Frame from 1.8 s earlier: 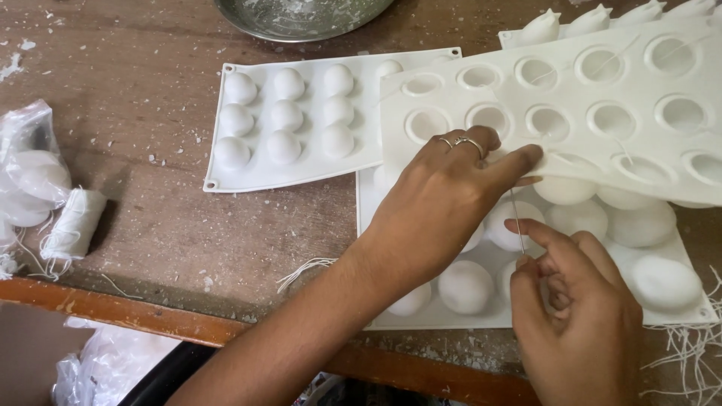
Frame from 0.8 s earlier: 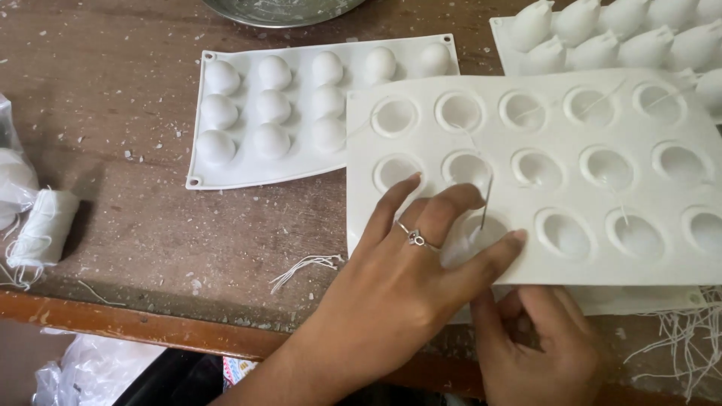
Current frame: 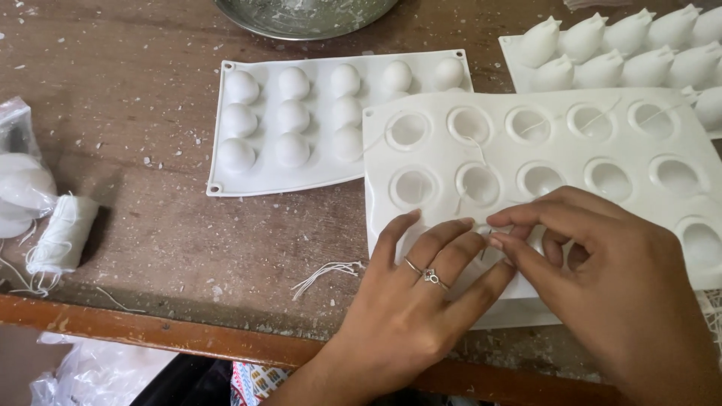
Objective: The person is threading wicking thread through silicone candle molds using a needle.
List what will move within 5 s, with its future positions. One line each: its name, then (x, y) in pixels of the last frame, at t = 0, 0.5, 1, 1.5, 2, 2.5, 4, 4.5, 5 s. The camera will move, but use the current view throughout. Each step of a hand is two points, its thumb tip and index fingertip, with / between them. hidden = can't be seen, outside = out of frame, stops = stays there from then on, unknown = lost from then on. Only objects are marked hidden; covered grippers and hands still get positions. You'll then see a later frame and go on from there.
long metal needle: (484, 246) (491, 242) (490, 246) (491, 243) (518, 240) hidden (571, 257) (578, 256) (557, 250)
short white wick thread: hidden hidden hidden hidden (454, 239) (444, 252) hidden hidden (497, 219)
left hand: (477, 296)/(505, 258) (474, 298)/(508, 258) (466, 309)/(452, 297) (449, 300)/(470, 236) (460, 286)/(484, 240) (466, 294)/(479, 271) (480, 285)/(500, 255) (475, 272)/(494, 245) (469, 274)/(493, 251)
right hand: (500, 244)/(503, 223) (513, 237)/(510, 229) (523, 263)/(522, 254) (498, 261)/(507, 251) (533, 232)/(536, 222) outside/(689, 249) (521, 250)/(515, 233) (519, 226)/(523, 212) (507, 210)/(511, 187)

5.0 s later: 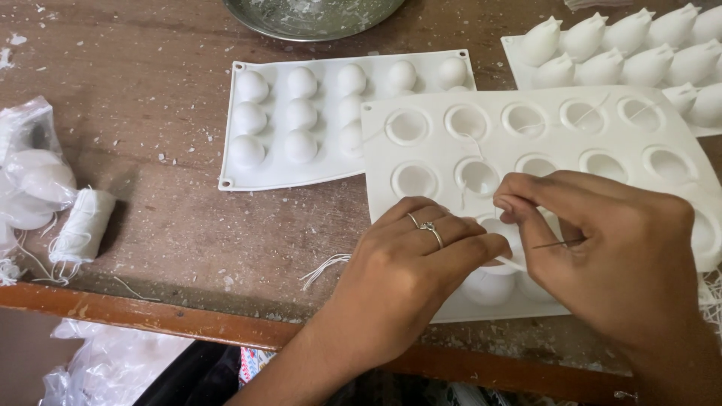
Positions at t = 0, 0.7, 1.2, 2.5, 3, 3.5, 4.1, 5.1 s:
long metal needle: (556, 244) (565, 249) (569, 281) hidden hidden hidden (596, 309) hidden
short white wick thread: (498, 214) (500, 213) (488, 236) hidden hidden (465, 231) stops
left hand: (470, 266)/(494, 243) (465, 288)/(491, 266) (479, 300)/(496, 267) (480, 253)/(501, 223) (511, 321)/(513, 269) (582, 380)/(584, 372) (570, 347)/(585, 320) (605, 329)/(607, 312)
right hand: (507, 206)/(511, 183) (515, 199)/(515, 179) (515, 241)/(514, 222) (561, 181)/(547, 171) (698, 278)/(618, 249) outside/(651, 281) (651, 347)/(648, 320) (662, 307)/(650, 298)

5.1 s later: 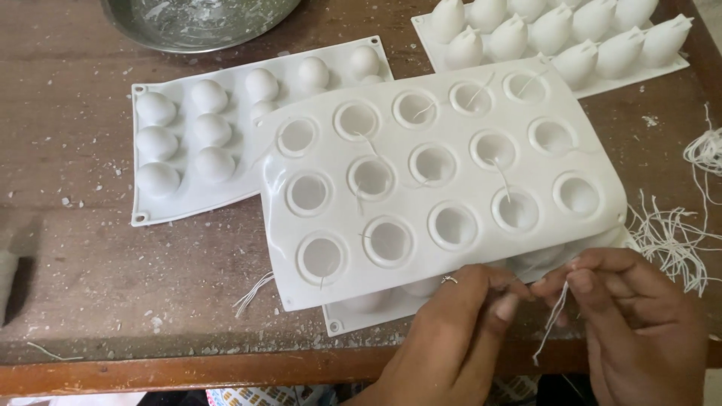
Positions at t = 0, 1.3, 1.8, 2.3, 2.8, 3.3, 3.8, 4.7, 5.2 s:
long metal needle: hidden (491, 303) (490, 295) (471, 295) (476, 317) (492, 317) (504, 295) (458, 295) (430, 276)
short white wick thread: (553, 319) (534, 335) (530, 350) (529, 340) (507, 330) (527, 318) (547, 304) (507, 302) (504, 314)
left hand: (514, 310)/(516, 293) (519, 341)/(510, 338) (514, 345)/(506, 344) (490, 339)/(482, 315) (479, 325)/(473, 315) (480, 320)/(474, 319) (488, 310)/(496, 344) (471, 319)/(466, 302) (454, 301)/(443, 291)
right hand: (581, 273)/(571, 265) (570, 344)/(552, 335) (540, 382)/(548, 374) (544, 348)/(557, 340) (546, 364)/(526, 321) (498, 330)/(502, 312) (548, 304)/(546, 300) (494, 324)/(508, 297) (543, 323)/(550, 308)

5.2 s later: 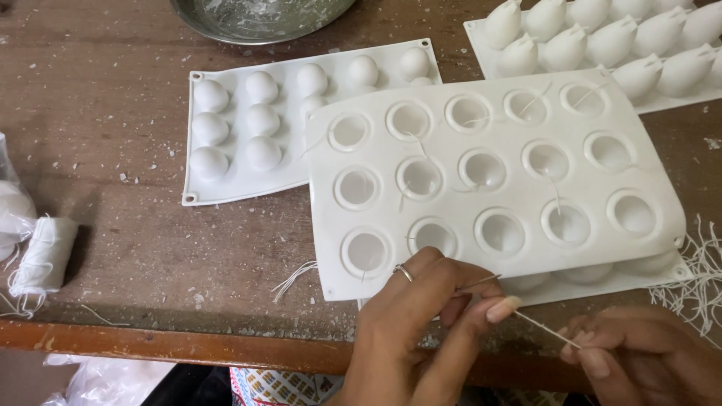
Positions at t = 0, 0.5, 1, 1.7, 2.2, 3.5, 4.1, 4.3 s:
long metal needle: (476, 283) (566, 336) (563, 313) (569, 309) (565, 303) (551, 308) (568, 302) (563, 302)
short white wick thread: hidden hidden hidden hidden (588, 339) (579, 342) (574, 329) (575, 332)
left hand: (501, 311)/(489, 299) (552, 342)/(543, 329) (543, 325)/(557, 321) (563, 331)/(599, 348) (540, 313)/(584, 293) (524, 331)/(553, 300) (502, 324)/(532, 309) (496, 325)/(528, 303)
right hand: (582, 342)/(592, 327) (541, 371)/(540, 326) outside (721, 285)/(719, 286) (617, 299)/(608, 291) (597, 287)/(609, 274) (603, 287)/(592, 284) (593, 288)/(585, 287)

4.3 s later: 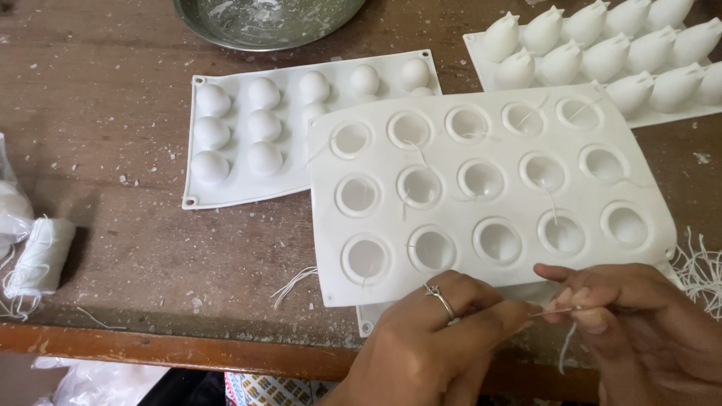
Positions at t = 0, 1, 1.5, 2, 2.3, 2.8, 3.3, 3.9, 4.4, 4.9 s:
white silicone mold with open oval cavities: (482, 180) (482, 180) (482, 180) (473, 182) (468, 179) (468, 176) (473, 184) (468, 188) stops
long metal needle: (556, 311) (550, 324) (531, 303) (521, 293) (518, 289) (506, 288) (490, 239) (475, 231) (484, 233) (547, 231)
short white wick thread: (567, 341) (564, 296) (531, 340) (515, 362) (509, 371) (496, 370) (490, 340) hidden hidden hidden
left hand: (490, 333)/(522, 312) (501, 357)/(517, 328) (491, 361)/(512, 332) (490, 284)/(498, 252) (489, 209)/(478, 195) (490, 206)/(481, 190) (492, 268)/(524, 223) (484, 300)/(519, 252) (476, 312)/(498, 271) (472, 305)/(489, 271)
right hand: (585, 298)/(577, 296) (579, 331)/(588, 334) (568, 345)/(545, 328) unknown

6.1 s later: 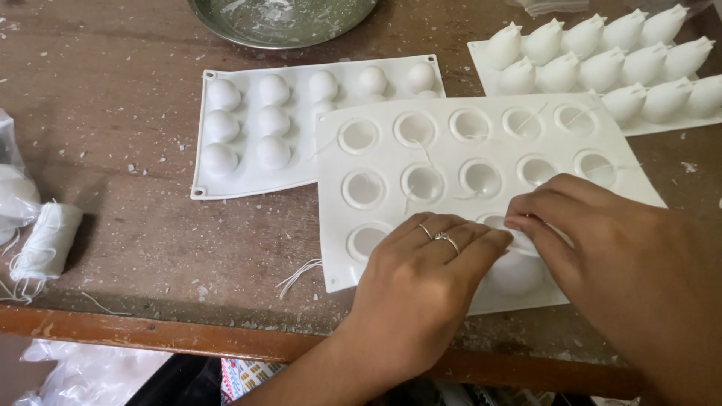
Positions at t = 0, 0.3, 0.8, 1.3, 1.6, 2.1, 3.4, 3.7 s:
long metal needle: hidden hidden (569, 210) hidden hidden hidden (634, 261) (623, 271)
short white wick thread: hidden hidden (509, 217) (501, 230) (496, 238) hidden hidden hidden
left hand: (473, 269)/(497, 234) (470, 261)/(502, 229) (473, 259)/(500, 234) (407, 200)/(408, 177) (341, 202)/(317, 195) (323, 116)/(309, 58) (561, 293)/(604, 263) (555, 293)/(597, 260)
right hand: (518, 229)/(524, 218) (517, 213)/(529, 197) (522, 200)/(528, 186) (605, 166)/(607, 163) (622, 172)/(640, 174) (639, 265)/(652, 268) (697, 318)/(688, 306) (697, 323)/(694, 316)

